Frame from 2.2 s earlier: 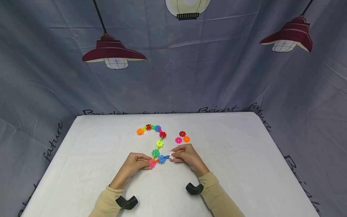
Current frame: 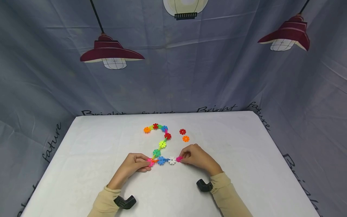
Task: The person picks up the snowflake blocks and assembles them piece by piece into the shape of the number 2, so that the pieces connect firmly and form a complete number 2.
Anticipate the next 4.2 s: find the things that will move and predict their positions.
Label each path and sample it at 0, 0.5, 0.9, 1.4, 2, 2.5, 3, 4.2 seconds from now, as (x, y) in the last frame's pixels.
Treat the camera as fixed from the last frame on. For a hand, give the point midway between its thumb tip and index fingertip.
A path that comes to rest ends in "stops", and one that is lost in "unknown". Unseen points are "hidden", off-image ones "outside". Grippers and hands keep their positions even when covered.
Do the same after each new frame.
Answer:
left hand: (153, 163) (153, 163) (153, 163) (153, 163) (153, 163) (153, 159) (169, 160) (169, 160)
right hand: (183, 162) (183, 162) (181, 161) (180, 161) (180, 161) (180, 159) (180, 160) (187, 143)

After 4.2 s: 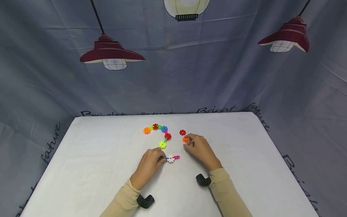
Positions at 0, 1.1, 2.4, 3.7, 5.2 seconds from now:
orange snowflake block: (185, 140) (183, 156) (181, 158) stops
red snowflake block: (183, 133) (183, 133) (183, 133) (188, 151) (187, 156)
left hand: (169, 161) (169, 161) (169, 160) (169, 161) (159, 157)
right hand: (187, 144) (186, 155) (183, 156) (192, 152) (189, 159)

